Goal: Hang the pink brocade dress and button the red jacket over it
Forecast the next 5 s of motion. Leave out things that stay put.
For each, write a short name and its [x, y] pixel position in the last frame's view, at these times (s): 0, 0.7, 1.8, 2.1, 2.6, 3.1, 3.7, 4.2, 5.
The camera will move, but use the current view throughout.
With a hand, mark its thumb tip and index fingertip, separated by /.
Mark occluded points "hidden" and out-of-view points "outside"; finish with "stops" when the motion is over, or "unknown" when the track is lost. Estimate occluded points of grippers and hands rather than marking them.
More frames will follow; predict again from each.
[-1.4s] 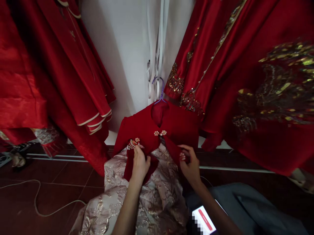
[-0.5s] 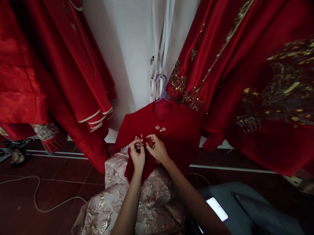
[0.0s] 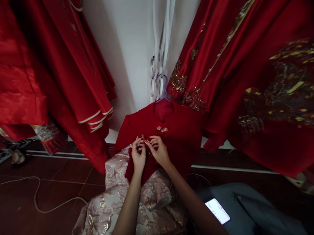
left hand: [144, 146]/[142, 140] [144, 145]/[143, 141] [151, 161]/[154, 156] [152, 158]/[154, 157] [152, 158]/[151, 156] [151, 159]/[152, 156] [146, 159]/[147, 154] [152, 159]/[150, 156] [151, 160]/[152, 157]
right hand: [149, 144]/[150, 138] [149, 144]/[146, 140] [160, 166]/[163, 164] [166, 150]/[169, 149] [154, 156]/[156, 155] [154, 157]/[156, 156] [160, 155]/[160, 155] stops

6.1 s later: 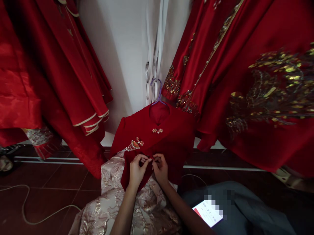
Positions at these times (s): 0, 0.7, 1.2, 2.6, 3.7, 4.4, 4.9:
red jacket with pearl clasps: [155, 140] [155, 140] [155, 140] [155, 140] [158, 142] [156, 145] [135, 138]
pink brocade dress: [139, 206] [139, 206] [139, 206] [139, 206] [139, 206] [139, 206] [149, 190]
left hand: [150, 160]/[148, 160] [150, 162]/[150, 159] [150, 161]/[148, 159] [140, 146]/[141, 143] [162, 131]/[162, 131] [150, 126]/[151, 123] [119, 126]/[121, 123]
right hand: [154, 162]/[154, 158] [154, 159]/[155, 157] [153, 160]/[154, 158] [157, 160]/[156, 157] [157, 160]/[156, 158] [161, 119]/[168, 116] unknown

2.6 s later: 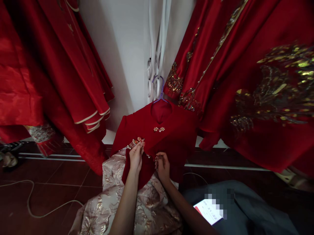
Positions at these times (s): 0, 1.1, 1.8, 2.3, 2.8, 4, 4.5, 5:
red jacket with pearl clasps: [156, 138] [160, 141] [157, 143] [136, 136] hidden [122, 156] stops
pink brocade dress: [140, 205] [140, 205] [140, 205] [150, 189] [159, 176] stops
left hand: [141, 145]/[142, 141] [163, 129]/[163, 129] [152, 124]/[153, 121] [120, 124]/[122, 121] unknown
right hand: [158, 159]/[157, 156] [158, 158]/[157, 156] [162, 118]/[170, 114] unknown

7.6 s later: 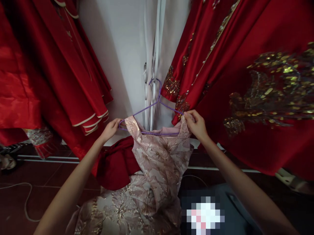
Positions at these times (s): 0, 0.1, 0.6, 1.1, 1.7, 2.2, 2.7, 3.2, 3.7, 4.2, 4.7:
red jacket with pearl clasps: [117, 163] [117, 163] [113, 159] [125, 152] [123, 149] [129, 137] [141, 127] [148, 125] [153, 123] stops
pink brocade dress: [155, 181] [155, 182] [152, 184] [148, 187] stops
left hand: [124, 124]/[126, 122] [121, 137]/[121, 130] [112, 125]/[112, 128] [145, 109]/[143, 108] [138, 108]/[137, 113] [140, 116]/[136, 121] [141, 116]/[138, 120] [141, 117]/[139, 121] [139, 123]/[138, 121] [139, 123]/[137, 122] [139, 124]/[136, 125]
right hand: [186, 115]/[185, 117] [186, 115]/[185, 117] [185, 115]/[184, 117] [184, 118]/[188, 122] [151, 127]/[146, 129] [161, 118]/[161, 112] [207, 118]/[204, 116] [223, 131]/[216, 124] [219, 128]/[212, 114] [232, 135]/[219, 125] [233, 121]/[226, 117]

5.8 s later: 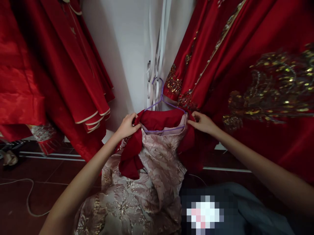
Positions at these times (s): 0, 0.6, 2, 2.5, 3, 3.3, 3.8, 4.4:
red jacket with pearl clasps: [157, 121] [155, 130] [154, 132] [154, 132] [154, 133] [154, 134] stops
pink brocade dress: [151, 183] [138, 193] stops
left hand: [140, 124]/[138, 122] [151, 130]/[152, 125] [155, 136]/[155, 137] [158, 138]/[159, 137] [143, 158]/[143, 146] [151, 154]/[148, 145] [138, 145]/[135, 142] [140, 146]/[138, 139]
right hand: [188, 122]/[193, 121] [155, 135]/[158, 133] [158, 134]/[156, 127] [158, 135]/[158, 126] [178, 150]/[179, 148] [170, 139]/[174, 138] [144, 146]/[146, 141] [142, 143]/[145, 139]

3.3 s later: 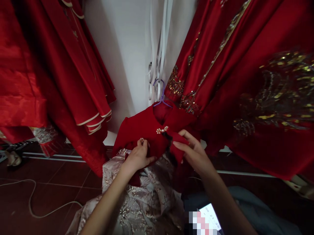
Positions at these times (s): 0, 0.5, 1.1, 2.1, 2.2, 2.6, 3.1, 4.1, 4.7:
left hand: [153, 157]/[150, 147] [140, 147]/[136, 144] [141, 149]/[139, 141] [140, 145]/[139, 141] [140, 145]/[140, 141] [141, 152]/[138, 143] [139, 166]/[134, 156] [141, 159]/[140, 159] [140, 161]/[139, 158]
right hand: [173, 143]/[177, 142] [146, 149]/[148, 143] [144, 146]/[146, 142] [146, 143]/[144, 140] [146, 143]/[144, 140] [149, 145]/[147, 143] [161, 165]/[161, 160] [147, 158]/[149, 158] [145, 160]/[144, 159]

